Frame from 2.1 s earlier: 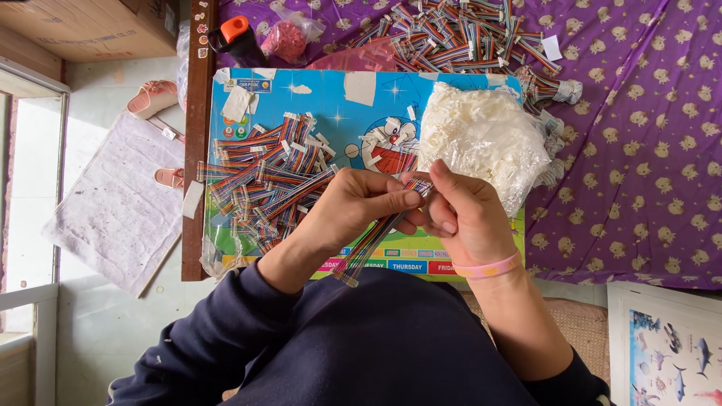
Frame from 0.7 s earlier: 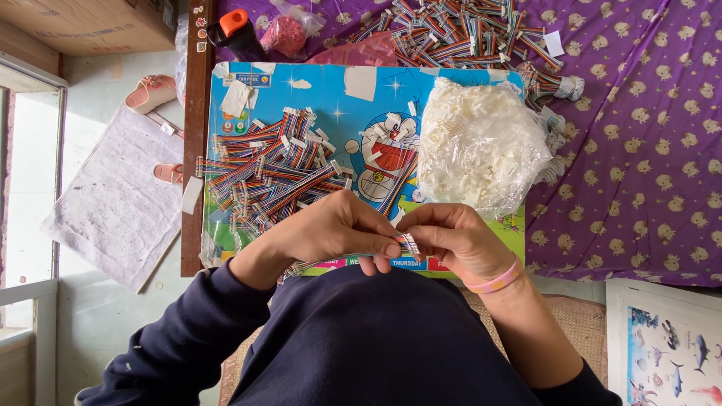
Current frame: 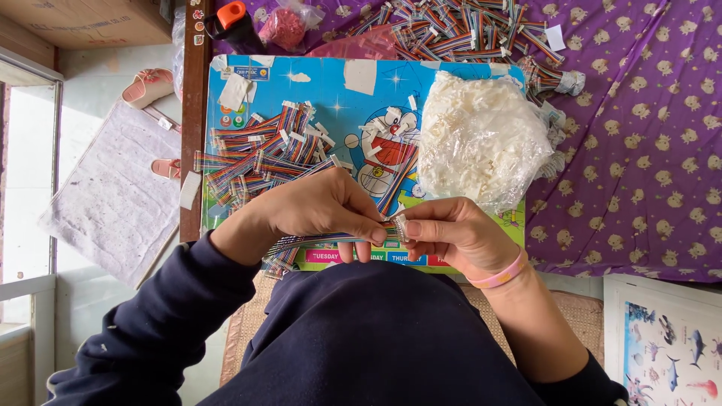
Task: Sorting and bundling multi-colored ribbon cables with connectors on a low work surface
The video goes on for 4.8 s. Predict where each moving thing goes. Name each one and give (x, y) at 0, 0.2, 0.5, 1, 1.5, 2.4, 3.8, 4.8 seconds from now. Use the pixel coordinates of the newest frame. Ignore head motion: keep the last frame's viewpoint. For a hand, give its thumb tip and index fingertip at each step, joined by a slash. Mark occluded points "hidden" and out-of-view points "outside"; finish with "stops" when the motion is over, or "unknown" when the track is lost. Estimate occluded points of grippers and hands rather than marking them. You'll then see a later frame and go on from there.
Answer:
multi-colored ribbon cable: (333, 237) (334, 237) (334, 238) (338, 241) (333, 239) (341, 234) (322, 206) hidden
multi-colored ribbon cable: (397, 183) (397, 183) (397, 183) (397, 183) (397, 183) (397, 183) (397, 183) (388, 195)
small white connector: (402, 228) (404, 228) (402, 225) (404, 223) (400, 217) (392, 217) (374, 173) hidden
left hand: (385, 237)/(387, 243) (387, 236)/(389, 244) (387, 232)/(390, 239) (394, 234)/(393, 243) (393, 223)/(391, 235) (388, 216)/(389, 230) (363, 177)/(362, 189) (388, 217)/(372, 204)
right hand: (410, 228)/(398, 222) (412, 228)/(400, 223) (408, 226)/(397, 220) (408, 226)/(402, 222) (402, 216)/(401, 211) (391, 222)/(390, 219) (375, 179)/(374, 175) (375, 146)/(376, 149)

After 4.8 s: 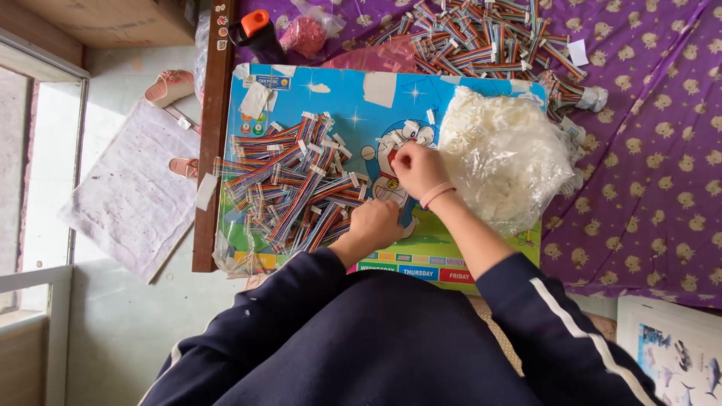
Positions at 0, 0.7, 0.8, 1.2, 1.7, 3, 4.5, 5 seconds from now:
multi-colored ribbon cable: (406, 210) (403, 145) (407, 159) (423, 147) (402, 160) (402, 250) (374, 231) (365, 251)
small white connector: hidden hidden hidden hidden hidden hidden (430, 206) (429, 223)
left hand: (404, 230)/(389, 216) (408, 196)/(416, 207) (409, 197)/(434, 219) (413, 198)/(407, 201) (420, 196)/(418, 216) (439, 216)/(436, 221) (414, 202)/(418, 214) (413, 241)/(416, 249)
right hand: (395, 160)/(395, 162) (410, 205)/(401, 208) (415, 207)/(414, 213) (409, 213)/(402, 226) (409, 222)/(421, 240) (436, 185)/(426, 191) (433, 217)/(426, 162) (416, 250)/(410, 209)

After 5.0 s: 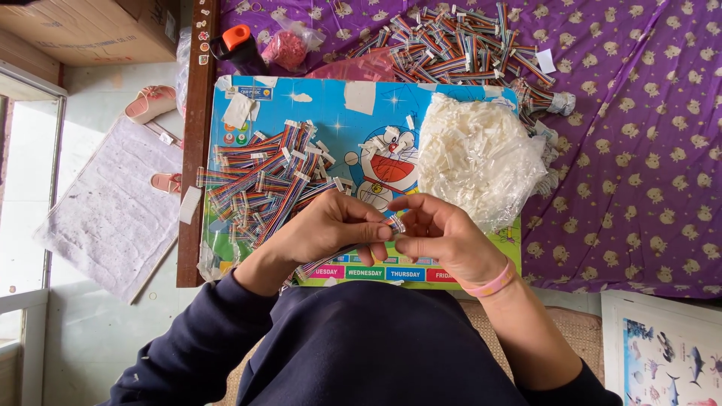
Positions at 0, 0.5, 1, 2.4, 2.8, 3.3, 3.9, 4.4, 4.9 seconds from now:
multi-colored ribbon cable: (344, 248) (340, 261) (337, 251) (334, 245) (336, 245) (335, 246) (336, 246) (338, 232) (338, 221)
small white connector: (407, 220) (406, 237) (402, 237) (403, 239) (402, 232) (402, 236) (389, 237) (393, 219) (391, 215)
left hand: (391, 237)/(394, 244) (397, 267)/(401, 267) (389, 249)/(389, 255) (391, 242)/(393, 248) (393, 240)/(392, 248) (394, 243)/(392, 250) (377, 238)/(378, 257) (392, 227)/(383, 236) (378, 218)/(369, 222)
right hand: (395, 247)/(388, 208) (400, 248)/(387, 218) (408, 241)/(393, 227) (406, 241)/(396, 225) (405, 232)/(397, 224) (399, 239)/(396, 232) (386, 239)/(386, 235) (389, 223)/(390, 220) (392, 213)/(390, 212)

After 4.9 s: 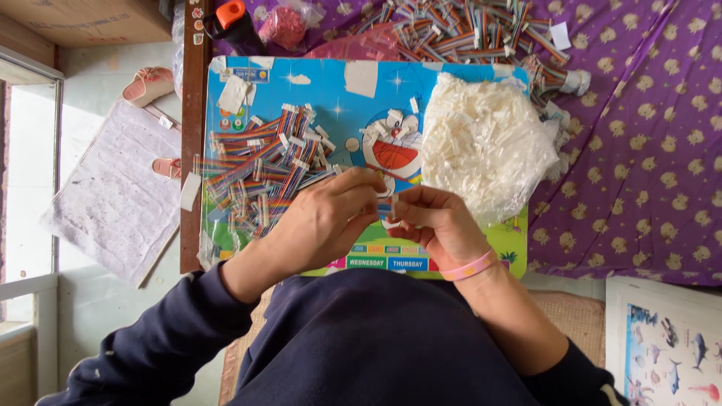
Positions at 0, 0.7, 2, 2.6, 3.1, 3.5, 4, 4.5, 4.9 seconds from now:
heap of loose ribbon cables: (267, 173) (285, 187) outside hidden hidden hidden hidden hidden hidden
thick bundle of ribbon cables: hidden hidden hidden hidden (529, 172) (528, 169) (597, 157) (632, 193) (427, 130)
slimmer bundle of ribbon cables: hidden hidden hidden hidden hidden hidden (560, 147) (544, 250) (314, 203)
white paper wrapper: hidden hidden hidden hidden (531, 178) (529, 173) (590, 181) (622, 268) (445, 174)
printed paper wrapper: hidden hidden hidden hidden hidden hidden hidden (564, 231) (305, 155)
left hand: (380, 212)/(371, 216) (289, 144)/(287, 115) outside (403, 96)/(392, 62) (384, 154)/(373, 123) (381, 149)/(375, 123) (383, 146)/(373, 123) (518, 255)/(542, 160) (312, 173)/(317, 175)
right hand: (395, 205)/(393, 204) (326, 244)/(333, 245) outside (549, 62)/(554, 47) (533, 195)/(536, 138) (528, 172)/(535, 142) (575, 191)/(595, 177) (607, 261)/(583, 249) (439, 193)/(436, 192)

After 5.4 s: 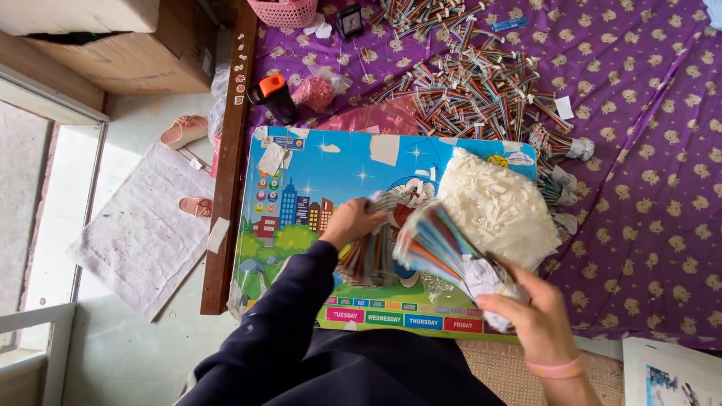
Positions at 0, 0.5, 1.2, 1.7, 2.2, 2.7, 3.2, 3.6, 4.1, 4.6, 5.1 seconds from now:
thick bundle of ribbon cables: (453, 262) (397, 258) (411, 257) (423, 287) (420, 311) (434, 288) (441, 270) (423, 280) (409, 291) (443, 258) (413, 236)
white paper wrapper: (492, 289) (393, 210) (403, 221) (395, 261) (380, 287) (409, 256) (433, 230) (406, 237) (393, 204) (306, 228) (333, 286)
printed paper wrapper: (387, 203) (361, 209) stops
left hand: (386, 214)/(372, 216) (400, 231)/(390, 209) (394, 236)/(399, 245) (416, 219)/(416, 221) (431, 211)/(426, 210) (401, 223)/(401, 214) (423, 259)/(401, 239) (388, 182)/(390, 192) (364, 126)/(375, 133) (292, 178)/(294, 188) (371, 235)/(337, 249)
right hand: (482, 301)/(484, 259) (402, 208)/(384, 210) (388, 246)/(389, 219) (385, 290)/(387, 264) (384, 327)/(374, 309) (410, 272)/(398, 259) (461, 233)/(409, 237) (448, 263)/(382, 260) (401, 310)/(376, 287) (421, 256)/(421, 258) (399, 234)/(433, 206)

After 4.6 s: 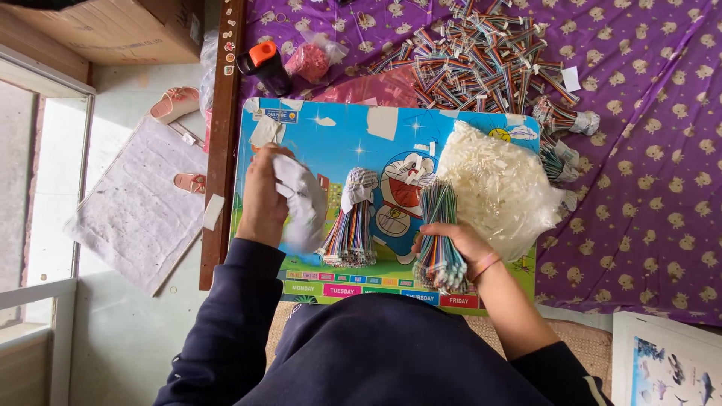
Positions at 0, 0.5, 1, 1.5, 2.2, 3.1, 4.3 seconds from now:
thick bundle of ribbon cables: (440, 235) (410, 212) (417, 206) stops
slimmer bundle of ribbon cables: (353, 219) (355, 220) (385, 240) (380, 246) (357, 245) (358, 246) (365, 236)
white paper wrapper: (300, 203) (329, 261) (337, 270) (323, 276) (273, 238) (295, 222) (317, 249)
printed paper wrapper: (360, 186) (356, 189) (386, 205) (381, 212) (349, 214) (337, 180) (333, 200)
left hand: (284, 151)/(286, 161) (368, 210)/(333, 225) (375, 202)/(375, 196) (375, 209)/(375, 214) (315, 174)/(307, 180) (339, 150)/(329, 154) (308, 189)/(307, 199)
right hand: (418, 232)/(418, 234) (397, 210)/(431, 181) (381, 201)/(376, 193) (371, 215)/(368, 210) (353, 204)/(330, 221) (349, 266)/(335, 247) (350, 216)/(379, 199)

